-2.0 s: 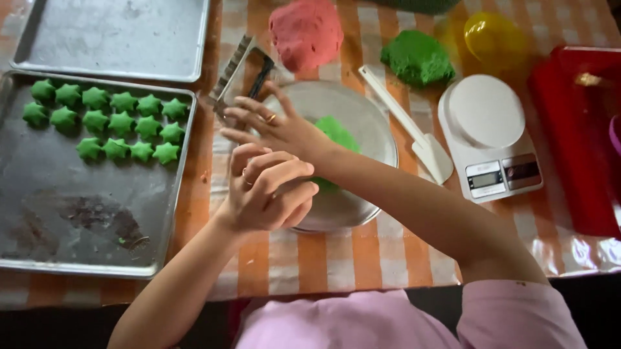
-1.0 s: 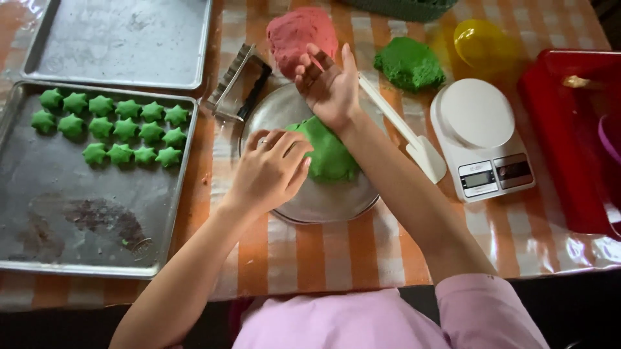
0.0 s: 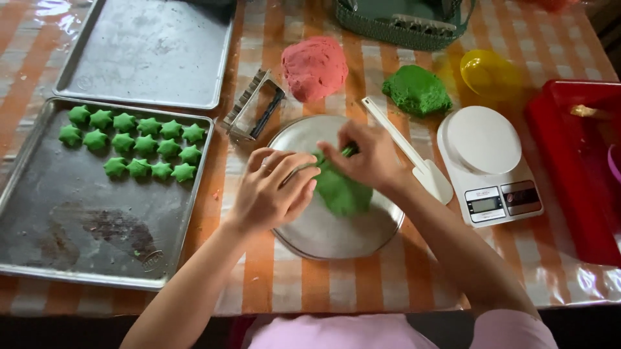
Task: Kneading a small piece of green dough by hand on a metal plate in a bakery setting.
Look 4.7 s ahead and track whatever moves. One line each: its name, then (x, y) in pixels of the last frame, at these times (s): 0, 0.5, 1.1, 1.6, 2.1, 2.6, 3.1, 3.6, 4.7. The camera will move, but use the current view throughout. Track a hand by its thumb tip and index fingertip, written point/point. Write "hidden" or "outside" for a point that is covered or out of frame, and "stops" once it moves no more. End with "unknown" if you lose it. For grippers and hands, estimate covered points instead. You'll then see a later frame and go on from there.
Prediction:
small piece of green dough: (343, 181) (338, 165) (334, 175) (336, 170) (338, 171) (337, 173) (334, 162) (331, 174) (330, 174)
left hand: (312, 179)/(315, 174) (314, 180)/(315, 176) (314, 202)/(315, 175) (329, 197)/(337, 180) (341, 193)/(337, 184) (342, 195)/(317, 163) (253, 153)/(251, 138) (247, 148)/(251, 138) (271, 154)/(270, 147)
right hand: (322, 147)/(344, 146) (371, 141)/(365, 149) (314, 130)/(318, 132) (316, 129)/(320, 136) (316, 129)/(321, 137) (315, 127)/(324, 140) (277, 176)/(279, 152) (321, 117)/(282, 114) (321, 108)/(309, 117)

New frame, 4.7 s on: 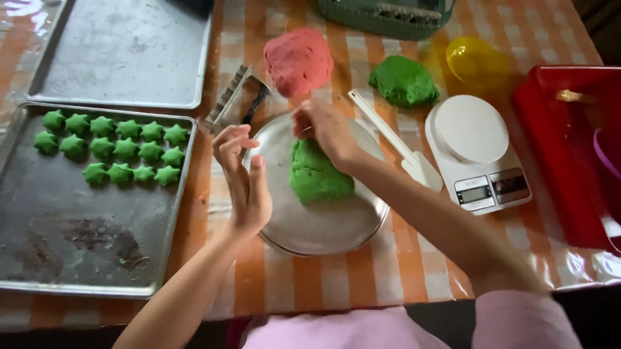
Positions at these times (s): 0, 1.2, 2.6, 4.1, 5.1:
small piece of green dough: (319, 172) (319, 176) (331, 186) (334, 172) (335, 194)
left hand: (256, 155)/(256, 148) (252, 158)/(251, 151) (309, 184)/(307, 185) (287, 193)/(291, 185) (296, 167)/(300, 167)
right hand: (308, 104)/(296, 114) (292, 137)/(306, 138) (289, 139)/(294, 125) (257, 218)/(255, 196) (284, 160)/(297, 157)

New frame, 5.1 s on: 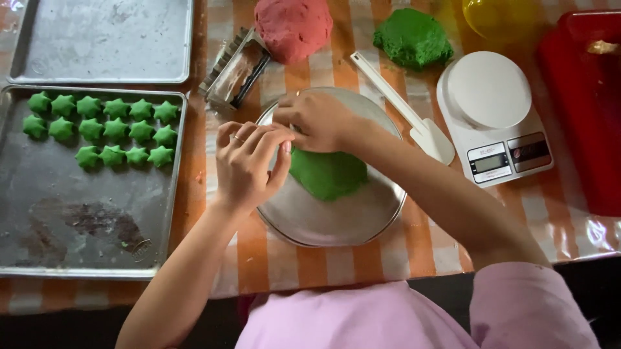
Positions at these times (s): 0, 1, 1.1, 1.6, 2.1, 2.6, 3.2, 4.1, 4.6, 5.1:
small piece of green dough: (328, 168) (335, 170) (336, 171) (332, 158) (329, 144) (326, 145) (326, 147) (330, 141) (330, 141) (332, 146)
round metal plate: (327, 167) (327, 167) (327, 167) (327, 167) (323, 146) stops
left hand: (284, 140)/(289, 140) (320, 218)/(321, 180) (322, 216)/(323, 188) (325, 190)/(325, 185) (326, 172)/(329, 172) (322, 181)/(326, 171) (319, 186)/(324, 173) (319, 175)/(318, 160) (324, 180)/(322, 159) (325, 167)/(325, 166)
right hand: (274, 133)/(289, 129) (336, 216)/(336, 202) (353, 209)/(348, 201) (353, 188)/(343, 177) (355, 181)/(341, 174) (335, 178)/(330, 165) (341, 179)/(338, 167) (341, 172)/(336, 165) (331, 176)/(331, 161) (335, 177)/(338, 162)

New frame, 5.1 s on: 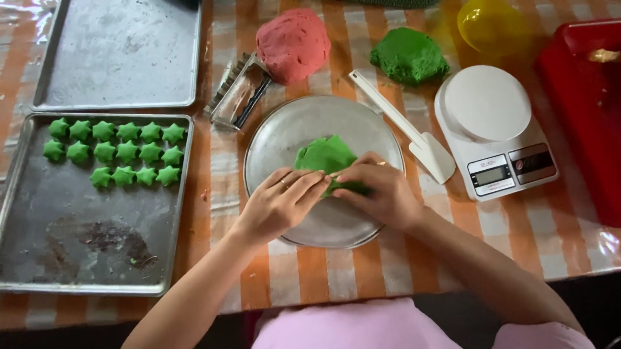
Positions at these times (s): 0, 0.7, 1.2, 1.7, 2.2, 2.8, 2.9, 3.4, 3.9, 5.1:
small piece of green dough: (328, 166) (326, 168) (326, 169) (326, 181) (328, 180) (323, 176) (322, 177) (323, 176) (314, 179) (306, 143)
round metal plate: (324, 172) (324, 172) (324, 172) (320, 190) stops
left hand: (323, 186)/(323, 184) (321, 190)/(329, 186) (319, 195)/(325, 179) (324, 204)/(321, 189) (331, 207)/(331, 173) (316, 193)/(315, 177) (318, 199)/(316, 174) (323, 191)/(318, 180) (307, 188)/(303, 174) (276, 162)/(282, 170)
right hand: (334, 194)/(336, 180) (336, 192)/(336, 181) (329, 195)/(333, 178) (328, 206)/(332, 182) (325, 205)/(329, 177) (325, 205)/(316, 185) (322, 209)/(315, 176) (324, 193)/(315, 166) (298, 224)/(302, 163) (289, 181)/(307, 125)

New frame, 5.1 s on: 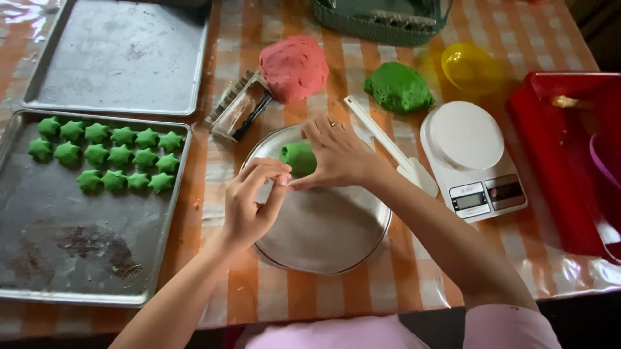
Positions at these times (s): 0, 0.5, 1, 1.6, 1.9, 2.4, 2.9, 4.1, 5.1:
small piece of green dough: (307, 159) (304, 147) (303, 142) (320, 193) (324, 193) (327, 191) (337, 195) (329, 180) (322, 179)
round metal plate: (314, 199) (314, 199) (314, 199) (318, 175) stops
left hand: (283, 174)/(287, 182) (282, 175)/(288, 182) (283, 178)/(288, 182) (316, 211)/(315, 179) (315, 209)/(309, 163) (316, 199)/(314, 180) (319, 205)/(328, 180) (323, 206)/(335, 198) (321, 203)/(318, 195)
right hand: (289, 194)/(308, 142) (295, 162)/(301, 130) (295, 159)/(301, 128) (321, 194)/(315, 182) (320, 217)/(324, 174) (325, 200)/(316, 187) (332, 213)/(333, 181) (338, 212)/(345, 191) (330, 210)/(334, 185)

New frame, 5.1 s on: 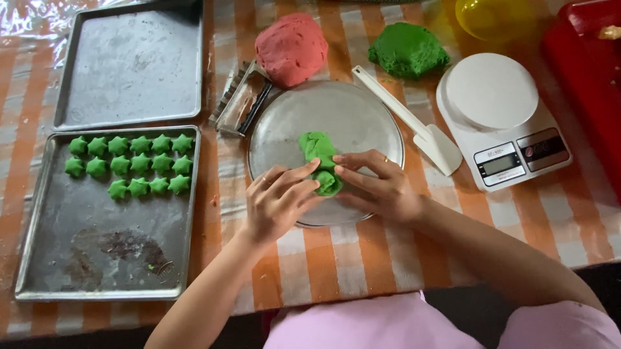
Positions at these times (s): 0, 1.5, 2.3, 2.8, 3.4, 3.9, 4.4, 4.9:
right hand: (335, 194)/(334, 169) (331, 197)/(323, 170) (330, 190)/(329, 171) (331, 193)/(333, 158) (327, 205)/(326, 162) (338, 192)/(330, 157) (334, 190)/(330, 165) (332, 191)/(333, 171)

